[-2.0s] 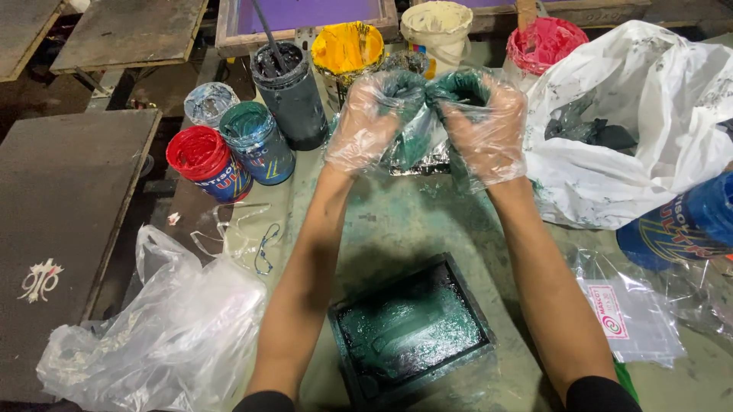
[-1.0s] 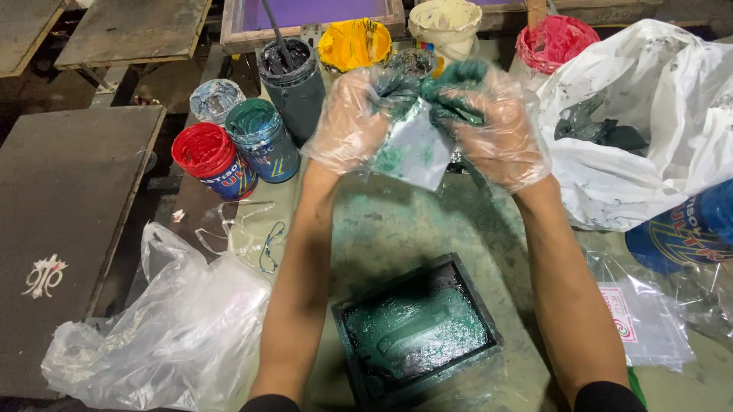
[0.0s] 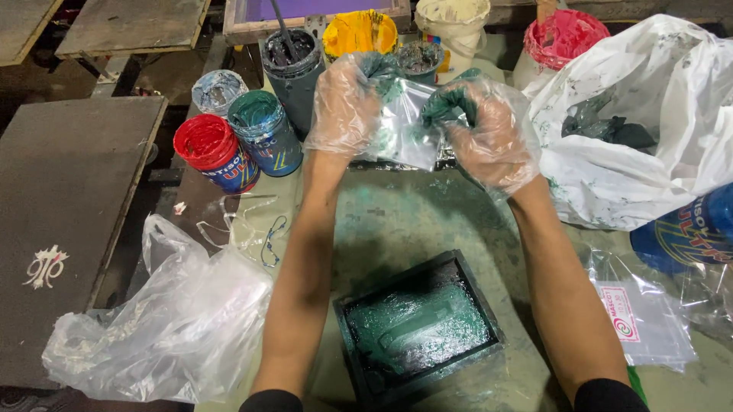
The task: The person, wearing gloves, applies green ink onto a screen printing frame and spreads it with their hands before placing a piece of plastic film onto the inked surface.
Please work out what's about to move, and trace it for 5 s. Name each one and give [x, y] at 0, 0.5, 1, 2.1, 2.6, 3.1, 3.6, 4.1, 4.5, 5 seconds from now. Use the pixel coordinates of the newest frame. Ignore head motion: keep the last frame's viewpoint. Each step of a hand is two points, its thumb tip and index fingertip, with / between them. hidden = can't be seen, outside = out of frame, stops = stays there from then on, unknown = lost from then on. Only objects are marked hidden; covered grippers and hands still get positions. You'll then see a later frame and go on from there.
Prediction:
folded stack of clear plastic sheets with pink label: [405, 124] [407, 127] [405, 116] [416, 103] [414, 98] [401, 105] [391, 100] [357, 79] [380, 70] [414, 74]
small green-stained plastic wrapper: [403, 126] [405, 129] [406, 118] [416, 101] [413, 96] [401, 102] [391, 100] [380, 85] [400, 69] [409, 73]
left hand: [366, 84]/[366, 72] [375, 86]/[376, 87] [378, 72]/[377, 81] [400, 101]/[393, 112] [400, 96]/[393, 103] [391, 95]/[389, 92] [377, 91]/[378, 98] [311, 77]/[312, 69] [334, 68]/[330, 50] [359, 62]/[361, 39]
right hand: [444, 120]/[433, 112] [479, 106]/[439, 107] [470, 93]/[439, 106] [431, 134]/[429, 133] [422, 139]/[432, 135] [419, 155]/[420, 144] [425, 169]/[404, 158] [419, 129]/[417, 126] [511, 75]/[508, 51] [462, 96]/[462, 63]

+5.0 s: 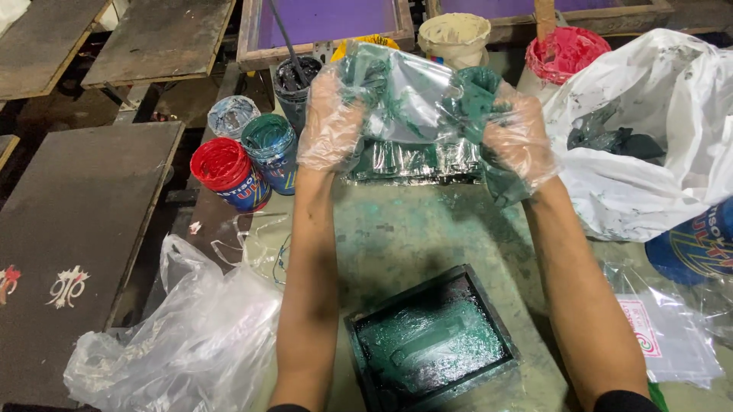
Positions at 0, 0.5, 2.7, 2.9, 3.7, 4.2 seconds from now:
folded stack of clear plastic sheets with pink label: [417, 96] [425, 101] [437, 138] [442, 158] [552, 210] [568, 218]
small green-stained plastic wrapper: [412, 96] [416, 101] [325, 222] [335, 228] stops
left hand: [365, 87]/[366, 65] [384, 95]/[383, 86] [336, 212]/[299, 230] [331, 156]/[355, 150] [503, 218]/[497, 214] [555, 261]/[549, 268]
right hand: [464, 115]/[463, 84] [466, 104]/[468, 86] [478, 124]/[490, 116] [467, 149]/[475, 145] [586, 171]/[612, 175] [597, 145]/[638, 157]

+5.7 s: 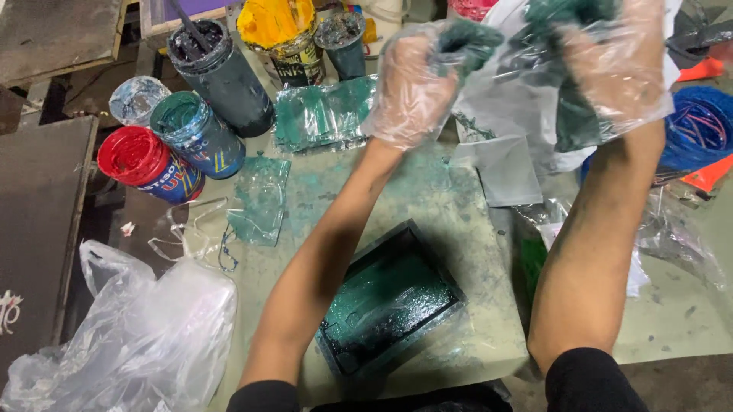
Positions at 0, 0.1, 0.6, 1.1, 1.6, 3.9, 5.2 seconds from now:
folded stack of clear plastic sheets with pink label: [504, 169] [504, 169] [500, 163] [495, 189] [489, 208] stops
long clear plastic film sheet: [510, 74] [486, 75] [393, 66] [290, 108] [315, 150] [266, 127] [333, 192]
left hand: [460, 48]/[464, 35] [442, 44]/[446, 17] [331, 51]/[339, 38] [242, 47]/[221, 21] [326, 62]/[328, 64] [266, 93]/[268, 42] [230, 201]/[229, 191]
right hand: [560, 23]/outside [511, 51]/[523, 33] [508, 118]/[502, 88] [521, 141]/[515, 144] [413, 93]/[407, 22] unknown

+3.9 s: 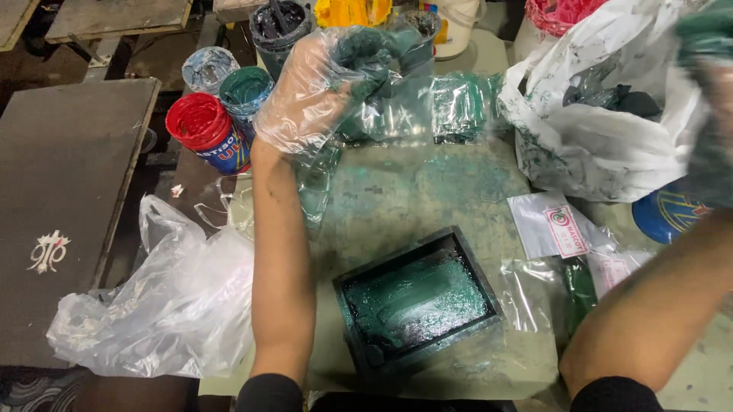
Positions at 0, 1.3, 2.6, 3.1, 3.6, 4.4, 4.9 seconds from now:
long clear plastic film sheet: [395, 112] [388, 186] [427, 198] [427, 198] [427, 198] [427, 198] [413, 193]
left hand: [351, 80]/[364, 29] [275, 180]/[275, 170] [558, 256]/[549, 249] [559, 284]/[544, 267] [574, 225]/[593, 216] [415, 150]/[425, 154] [333, 172]/[330, 167]

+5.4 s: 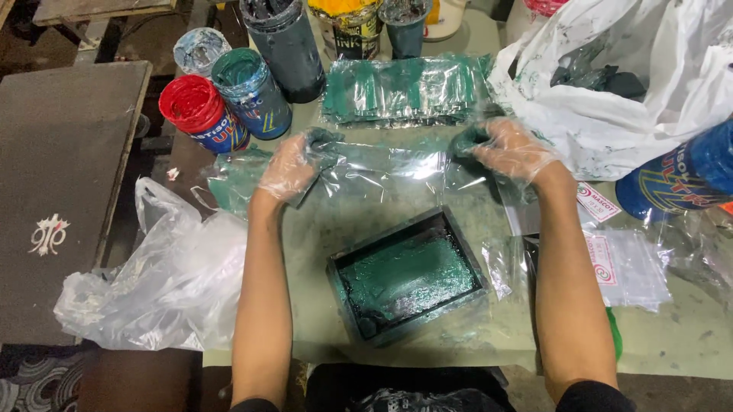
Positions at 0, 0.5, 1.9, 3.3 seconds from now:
long clear plastic film sheet: [395, 164] [395, 166] [393, 185] [396, 179]
left hand: [328, 154]/[327, 147] [321, 154]/[323, 147] [307, 184]/[310, 183] [315, 163]/[311, 151]
right hand: [470, 151]/[475, 140] [479, 146]/[474, 128] [483, 162]/[484, 138] [486, 149]/[487, 130]

